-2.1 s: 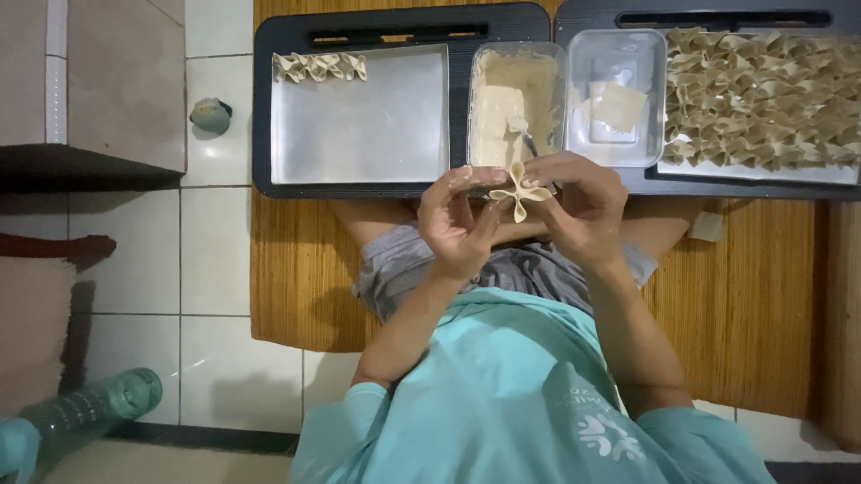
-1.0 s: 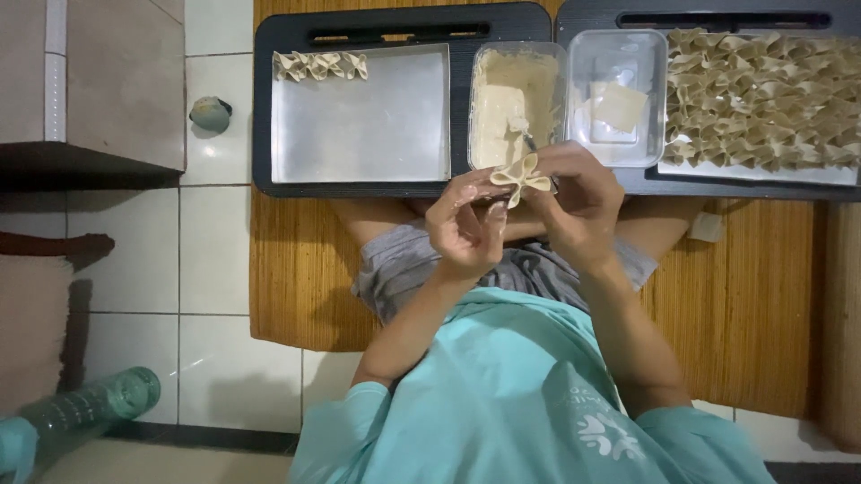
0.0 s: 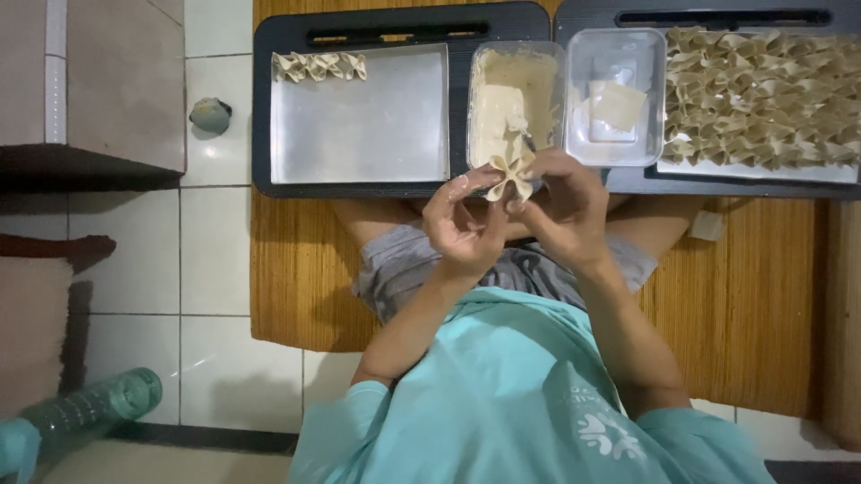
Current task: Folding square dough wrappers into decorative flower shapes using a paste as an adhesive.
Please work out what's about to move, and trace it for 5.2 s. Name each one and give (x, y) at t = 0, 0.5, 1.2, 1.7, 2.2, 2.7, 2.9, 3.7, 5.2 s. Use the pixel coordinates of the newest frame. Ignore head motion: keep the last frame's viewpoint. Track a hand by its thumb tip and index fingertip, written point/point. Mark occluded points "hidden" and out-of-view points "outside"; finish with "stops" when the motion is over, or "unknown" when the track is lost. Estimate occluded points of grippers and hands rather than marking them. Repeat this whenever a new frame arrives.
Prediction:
four-petal dough flower: (511, 177) (519, 189) (518, 176) (517, 190) (507, 175) (530, 175) (526, 185) (511, 179) (521, 196)
left hand: (505, 189)/(462, 177) (512, 189)/(495, 181) (506, 198)/(490, 181) (507, 191)/(469, 164) (502, 181)/(455, 168) (514, 190)/(488, 164) (519, 197)/(483, 163) (504, 187)/(487, 179) (513, 195)/(492, 180)
right hand: (510, 200)/(525, 179) (523, 183)/(526, 177) (518, 186)/(527, 175) (524, 184)/(526, 182) (516, 194)/(534, 171) (526, 179)/(538, 172) (526, 179)/(534, 174) (510, 203)/(534, 180) (530, 194)/(530, 188)

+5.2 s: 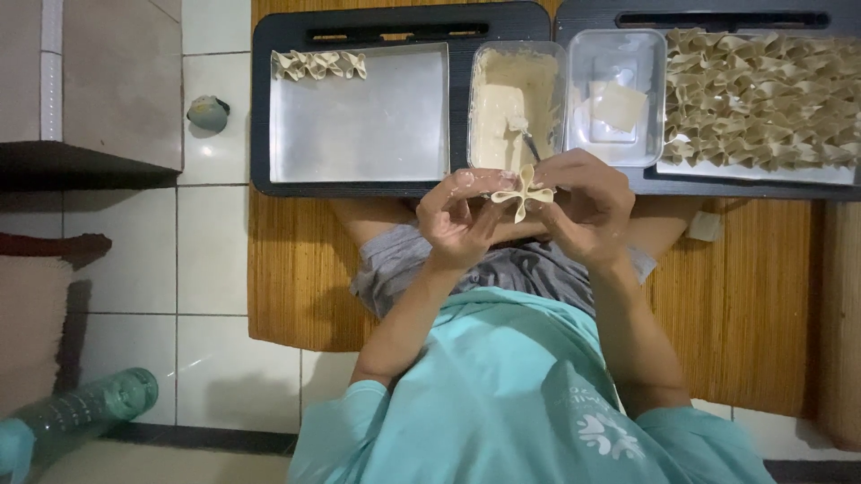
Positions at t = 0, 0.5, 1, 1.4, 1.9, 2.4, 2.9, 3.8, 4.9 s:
four-petal dough flower: (523, 195) (515, 188) (500, 184) (445, 179) (389, 106) (370, 57) stops
left hand: (514, 193)/(493, 178) (515, 196)/(490, 182) (484, 192)/(448, 173) (450, 179)/(431, 174) (397, 154)/(350, 134) (381, 166)/(349, 145) (388, 165)/(363, 141) (388, 165)/(363, 142) (417, 167)/(397, 143)
right hand: (531, 193)/(531, 187) (523, 197)/(540, 175) (503, 183)/(511, 176) (465, 179)/(464, 170) (421, 104)/(414, 95) (397, 65)/(385, 30) (397, 56)/(393, 44) outside (618, 117)/(622, 79)

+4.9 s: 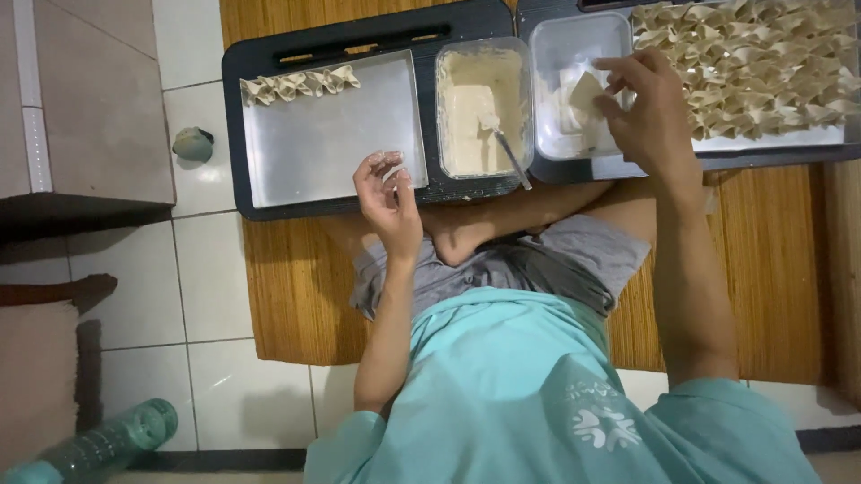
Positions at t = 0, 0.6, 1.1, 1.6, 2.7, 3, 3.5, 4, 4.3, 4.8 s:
pale dough wrapper: (587, 94) (488, 136) (411, 168) (422, 167) (425, 166) (427, 165) (433, 157) (460, 149) stops
paste-coated metal fork: (506, 148) (506, 148) (506, 148) (512, 117) (527, 78) (517, 96) (595, 48) (559, 114) (543, 123) (580, 103)
left hand: (405, 175)/(382, 154) (416, 168)/(415, 138) (410, 167)/(408, 136) (421, 168)/(411, 136) (432, 171)/(420, 136) (432, 170)/(420, 136) (424, 161)/(421, 127) (438, 154)/(452, 124) (440, 154)/(458, 128) (446, 156)/(463, 139)
right hand: (599, 104)/(598, 66) (593, 78)/(595, 74) (540, 177)/(537, 170) (506, 130)/(516, 126) (542, 69)/(534, 69) (541, 80)/(532, 85) (663, 20)/(630, 32) (634, 74)/(605, 92) (602, 95)/(580, 107) (645, 81)/(624, 84)

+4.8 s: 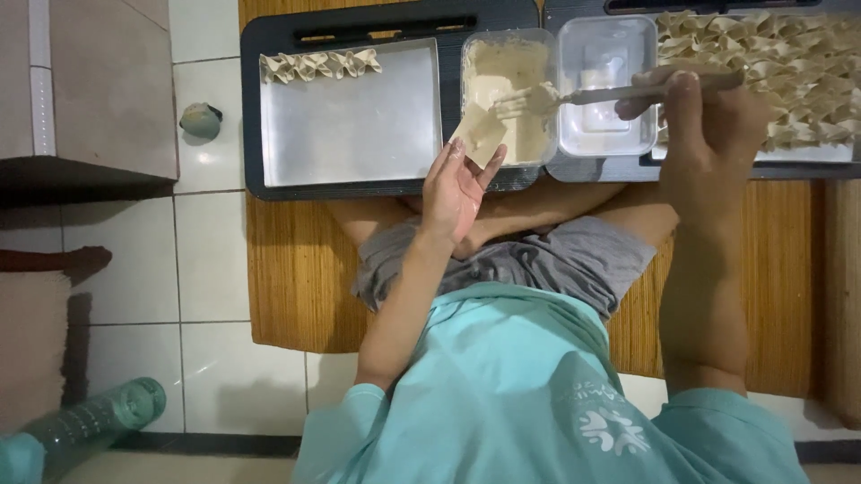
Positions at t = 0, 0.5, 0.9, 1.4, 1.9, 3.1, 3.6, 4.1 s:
pale dough wrapper: (479, 134) (488, 129) (489, 128) (467, 132) (451, 131) (493, 162) (498, 159) (498, 155)
paste-coated metal fork: (608, 94) (630, 81) (640, 80) (675, 36) (525, 141) (525, 141) (525, 141) hidden
left hand: (459, 145)/(478, 130) (468, 141)/(483, 127) (470, 141)/(483, 126) (439, 142)/(452, 105) (417, 147)/(423, 106) (502, 185)/(462, 143) (505, 174)/(458, 138) (504, 165)/(454, 131)
right hand: (673, 77)/(650, 80) (710, 58)/(685, 61) (741, 63)/(726, 68) (756, 48)/(720, 55) (594, 129)/(620, 97) (517, 166)/(513, 153) (510, 173)/(515, 150) (511, 163)/(517, 147)

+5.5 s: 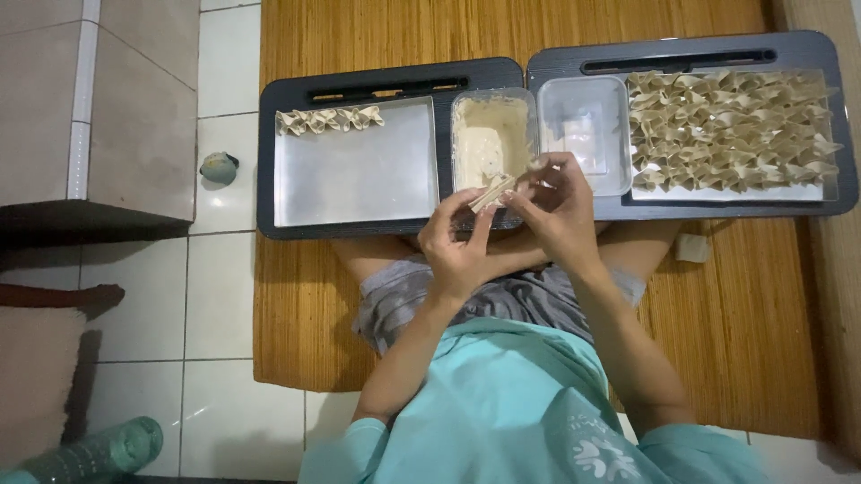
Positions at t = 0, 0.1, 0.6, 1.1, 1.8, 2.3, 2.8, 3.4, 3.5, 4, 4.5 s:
left hand: (496, 208)/(474, 189) (506, 208)/(490, 195) (507, 208)/(499, 195) (480, 198)/(475, 179) (506, 227)/(467, 172) (503, 212)/(468, 179) (500, 205)/(485, 173) (501, 204)/(481, 168) (501, 204)/(483, 168) (498, 199)/(478, 170) (500, 201)/(494, 187)
right hand: (505, 196)/(530, 172) (503, 196)/(523, 185) (502, 201)/(511, 181) (515, 192)/(524, 172) (514, 203)/(522, 174) (499, 228)/(512, 169) (508, 204)/(520, 173) (513, 200)/(525, 175) (514, 198)/(525, 176) (527, 187)/(530, 188) (521, 195)/(522, 188)

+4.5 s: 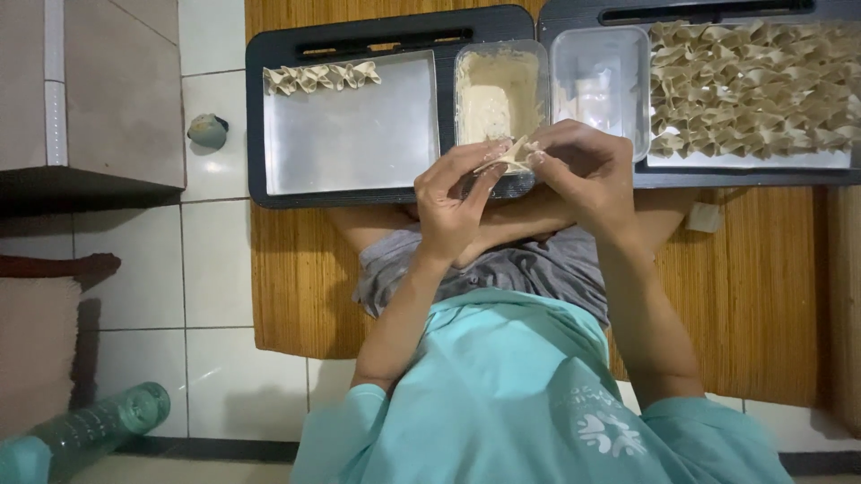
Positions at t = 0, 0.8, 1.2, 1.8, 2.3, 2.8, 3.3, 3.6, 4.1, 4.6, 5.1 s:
pale dough wrapper: (509, 157) (508, 161) (510, 165) (503, 161) (489, 150) (489, 151) (484, 150) (486, 155) (501, 164) (514, 191) (518, 202)
left hand: (507, 166)/(502, 151) (505, 168)/(504, 162) (500, 169)/(505, 163) (506, 168)/(500, 135) (486, 160)/(471, 150) (483, 160)/(474, 159) (482, 160)/(469, 158) (486, 165)/(475, 168) (489, 181)/(485, 175) (513, 193)/(483, 170) (514, 201)/(487, 182)
right hand: (530, 160)/(532, 152) (523, 172)/(526, 164) (511, 188)/(518, 167) (518, 158)/(513, 145) (514, 168)/(520, 156) (505, 163)/(511, 151) (505, 174)/(514, 164) (500, 179)/(507, 167) (510, 177)/(521, 163) (516, 192)/(525, 180) (518, 199)/(524, 186)

